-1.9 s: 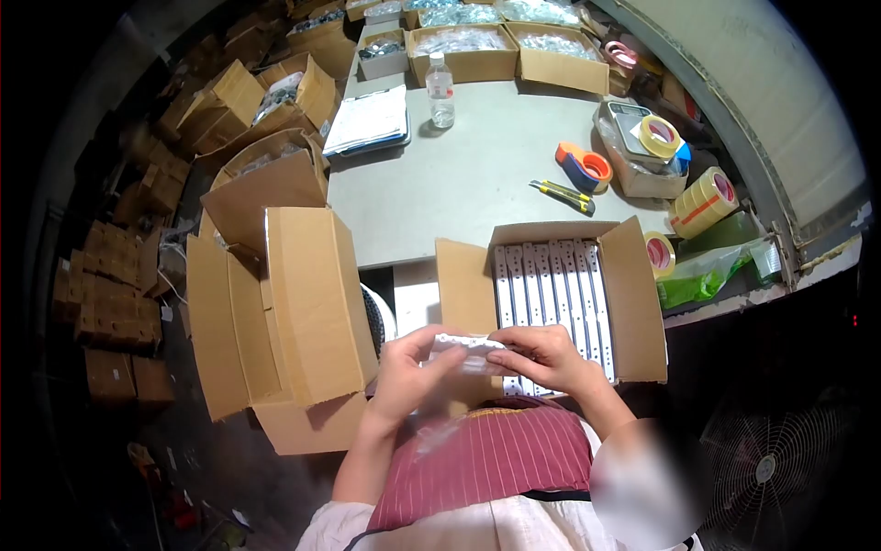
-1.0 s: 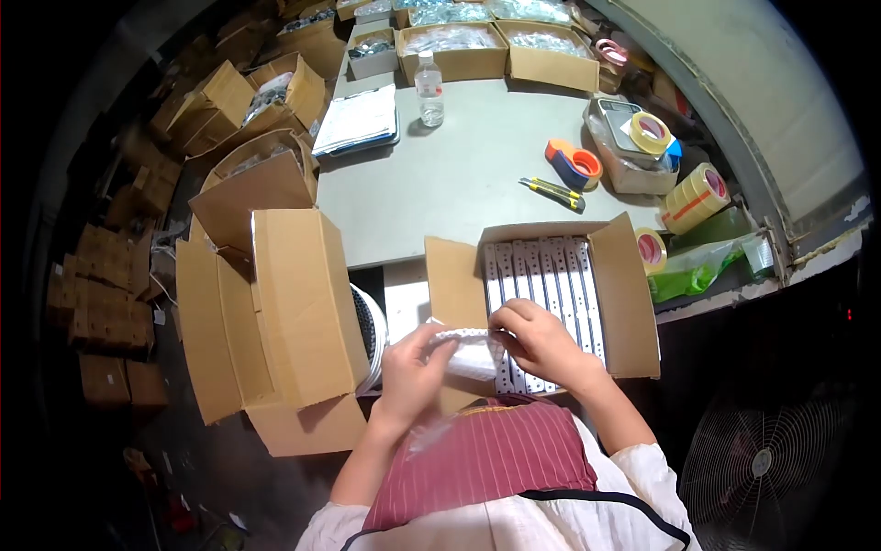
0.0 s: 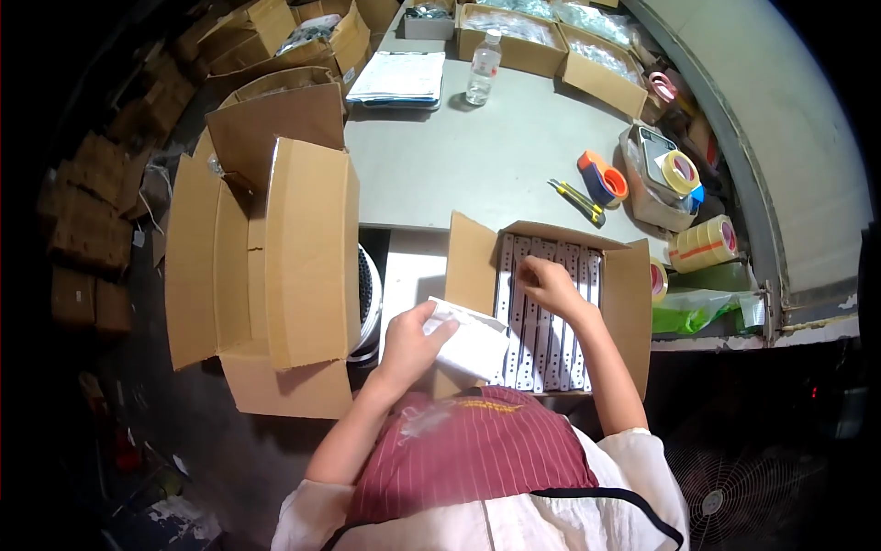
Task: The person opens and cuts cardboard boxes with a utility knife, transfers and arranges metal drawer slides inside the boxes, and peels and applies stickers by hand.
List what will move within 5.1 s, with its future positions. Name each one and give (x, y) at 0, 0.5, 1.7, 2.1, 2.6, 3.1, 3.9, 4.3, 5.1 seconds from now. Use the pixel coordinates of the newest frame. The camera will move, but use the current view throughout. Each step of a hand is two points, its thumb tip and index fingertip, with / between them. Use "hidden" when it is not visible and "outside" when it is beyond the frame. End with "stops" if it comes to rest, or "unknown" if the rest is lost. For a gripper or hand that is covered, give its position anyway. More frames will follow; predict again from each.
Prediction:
right hand: (527, 281)/(525, 275) (507, 301)/(512, 295) (539, 292)/(541, 287) (553, 291)/(553, 284) (509, 325)/(510, 317) (527, 332)/(532, 327) (508, 314)/(510, 305) (487, 330)/(484, 316) (584, 290)/(585, 284)

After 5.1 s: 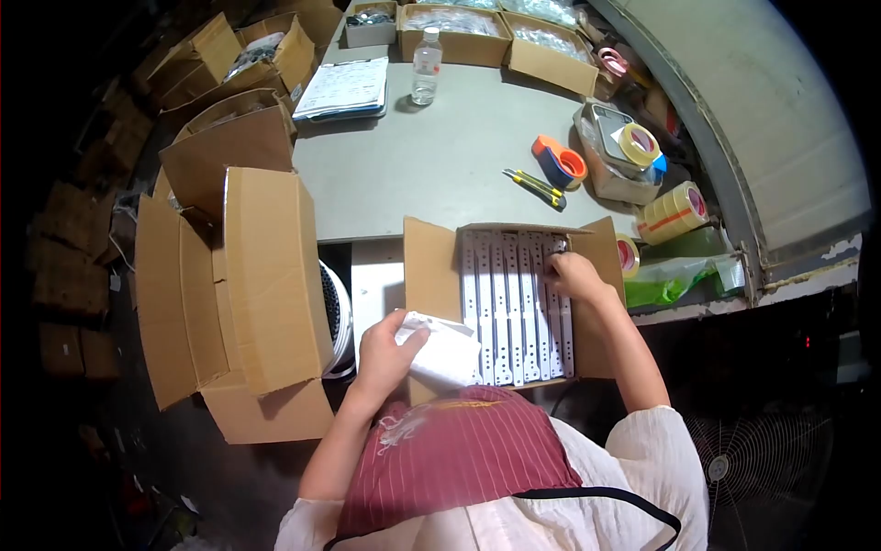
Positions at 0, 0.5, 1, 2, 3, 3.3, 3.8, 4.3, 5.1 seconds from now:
white sticker sheet: (440, 351) (449, 351) (471, 362) (464, 359) (455, 368) (448, 366) (438, 372) (447, 376) (359, 407)
left hand: (425, 332)/(419, 320) (439, 340)/(435, 328) (454, 345)/(454, 333) (443, 339)/(447, 332) (433, 352)/(436, 343) (423, 359)/(426, 349) (408, 366)/(414, 361) (416, 389)/(418, 378) (322, 449)/(323, 425)
right hand: (551, 277)/(552, 270) (560, 273)/(561, 266) (471, 338)/(475, 323) (570, 279)/(568, 273) (542, 333)/(560, 307) (523, 330)/(555, 307) (465, 331)/(466, 303) (537, 355)/(565, 331) (538, 351)/(574, 310)

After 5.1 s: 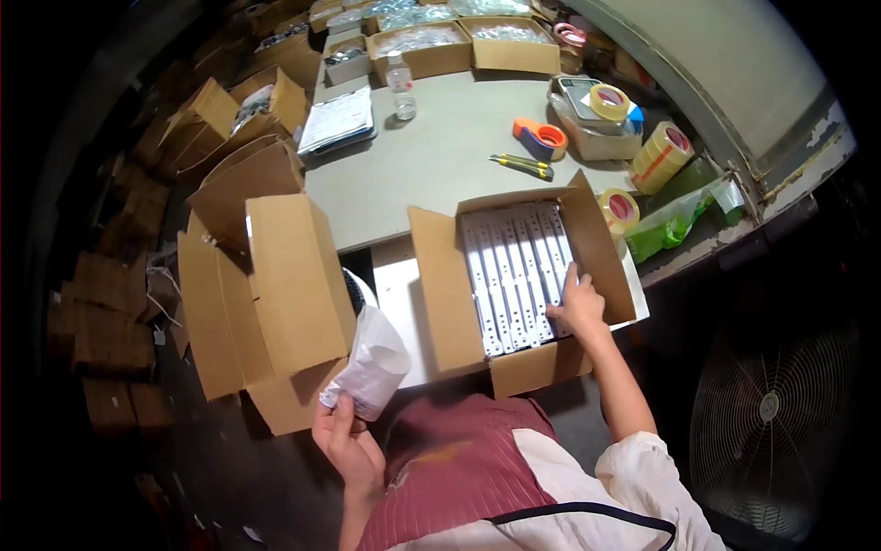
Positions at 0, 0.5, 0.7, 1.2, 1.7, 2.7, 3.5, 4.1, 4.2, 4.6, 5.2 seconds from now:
white sticker sheet: (370, 357) (204, 377) (183, 389) (170, 392) (180, 385) (196, 378) (206, 377) (199, 370) (199, 370) (197, 368) (194, 362)
bundle of metal drawer slides: (556, 269) (501, 305) (269, 347) (259, 309) (292, 280) (293, 291) (299, 291) (284, 296) stops
left hand: (339, 396)/(341, 377) (192, 409)/(194, 388) (165, 406)/(172, 386) (153, 401)/(161, 389) (163, 399)/(169, 389) (180, 394)/(181, 382) (184, 394)/(186, 375) stops
right hand: (551, 310)/(577, 264) (500, 374)/(510, 323) (288, 445)/(302, 383) (263, 355)/(278, 315) (304, 321)/(308, 277) (313, 312)/(320, 274) (327, 312)/(326, 286) (317, 312)/(302, 286) (322, 309)/(308, 287) (325, 300)/(310, 286) (322, 299)/(322, 288)

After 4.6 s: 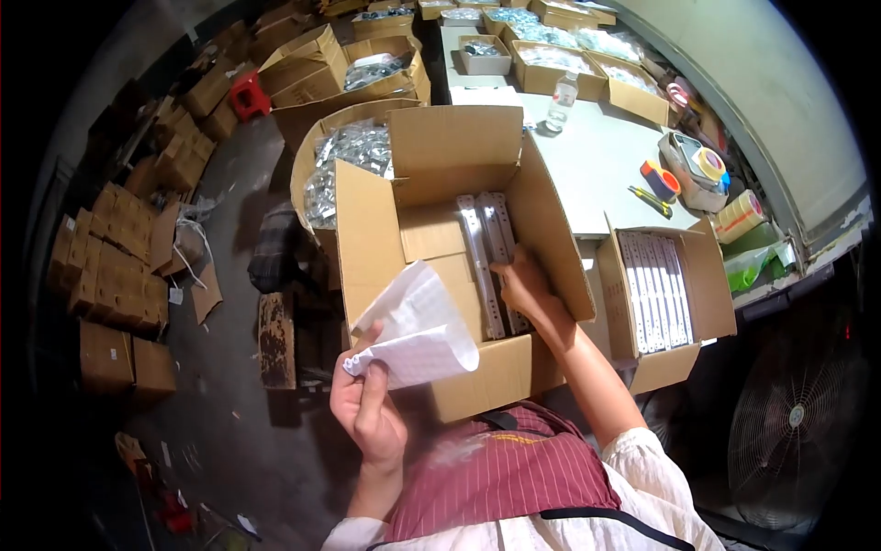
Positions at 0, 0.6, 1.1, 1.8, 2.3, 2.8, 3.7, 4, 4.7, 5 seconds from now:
white sticker sheet: (417, 332) (425, 321) (445, 310) (444, 303) (449, 306) (420, 306) (447, 315) (425, 317) (371, 322) (374, 317)
bundle of metal drawer slides: (655, 289) (655, 289) (655, 289) (655, 289) (655, 289) (656, 294) (659, 287) (672, 298) (460, 274) (458, 273)
left hand: (373, 365)/(375, 345) (384, 362)/(382, 334) (402, 355)/(401, 332) (404, 351)/(402, 325) (409, 345)/(409, 331) (388, 350)/(397, 321) (408, 351)/(414, 328) (385, 352)/(397, 331) (351, 360)/(353, 316) (356, 354)/(366, 318)
right hand: (511, 281)/(493, 263) (502, 280)/(503, 268) (490, 261)/(504, 257) (494, 305)/(490, 298) (584, 380)/(566, 372) (655, 328)/(678, 312) (664, 317)/(677, 307) (679, 341)/(675, 319) (453, 299)/(468, 295) (466, 276)/(467, 270)

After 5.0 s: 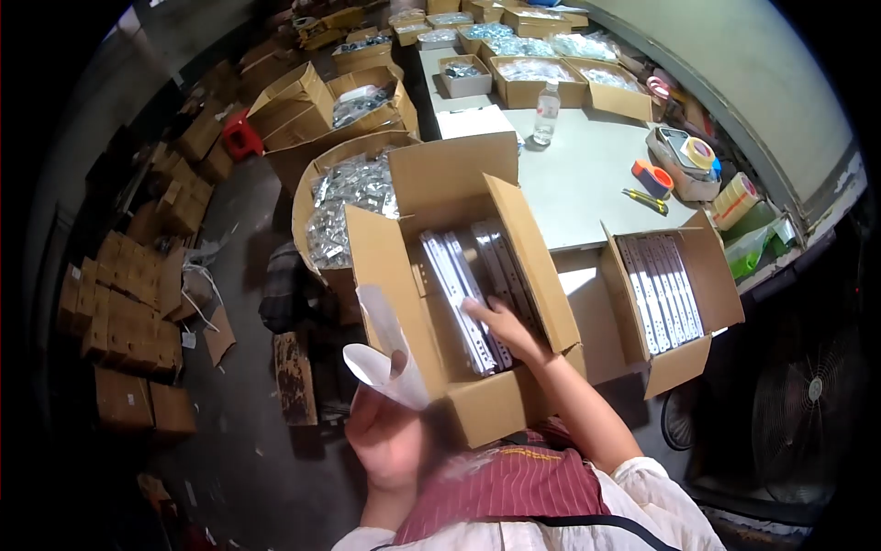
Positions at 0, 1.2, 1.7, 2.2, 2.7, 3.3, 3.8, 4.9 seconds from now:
left hand: (374, 393)/(379, 359) (368, 403)/(376, 369) (360, 406)/(375, 369) (365, 396)/(378, 362) (365, 399)/(373, 369) (367, 402)/(374, 369) (365, 402)/(372, 366) (357, 397)/(363, 363)
right hand: (471, 305)/(472, 297) (481, 313)/(493, 307) (489, 294)/(493, 297) (463, 313)/(468, 282) (465, 309)/(478, 279) (477, 323)/(480, 300) (489, 356)/(486, 353) (595, 374)/(585, 369)

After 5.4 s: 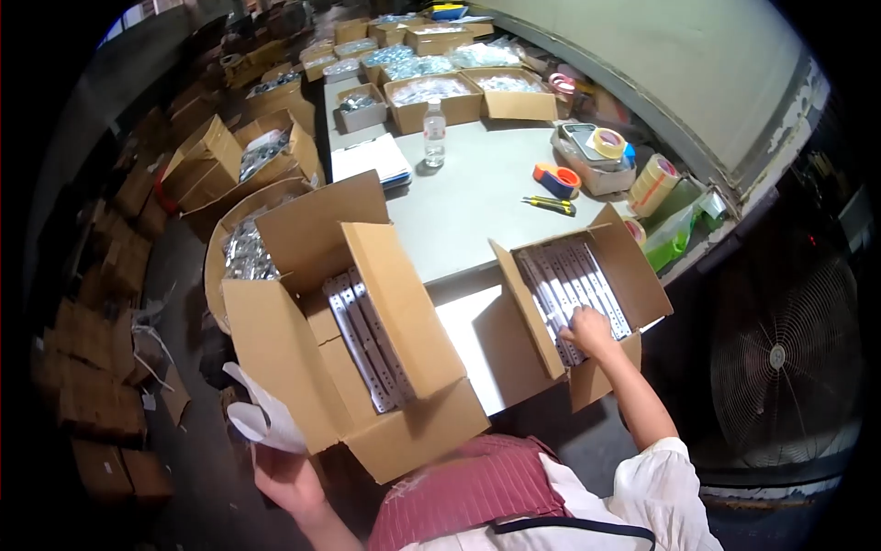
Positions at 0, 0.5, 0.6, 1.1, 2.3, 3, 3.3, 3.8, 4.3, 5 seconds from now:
white sticker sheet: (264, 415) (268, 413) (270, 412) (254, 416) (268, 415) (266, 414) (267, 412) (359, 414) (473, 392) (545, 389)
slim bundle of metal drawer slides: (551, 306) (561, 309) (537, 327) (334, 353) stops
left hand: (254, 448)/(254, 415) (253, 445)/(256, 417) (254, 446)/(256, 418) (250, 446)/(244, 413) (246, 448)/(256, 415) (250, 444)/(252, 418) (250, 437)/(254, 412) (350, 439)/(350, 423) (497, 419)/(505, 400) (531, 401)/(520, 389)
right hand: (558, 335)/(579, 320) (563, 344)/(566, 338) (543, 385)/(544, 360) (337, 386)/(354, 370) (365, 383)/(353, 369) (361, 408)/(335, 356) (368, 397)/(339, 359) (453, 414)/(431, 400) (526, 407)/(523, 388) (550, 294)/(550, 294)

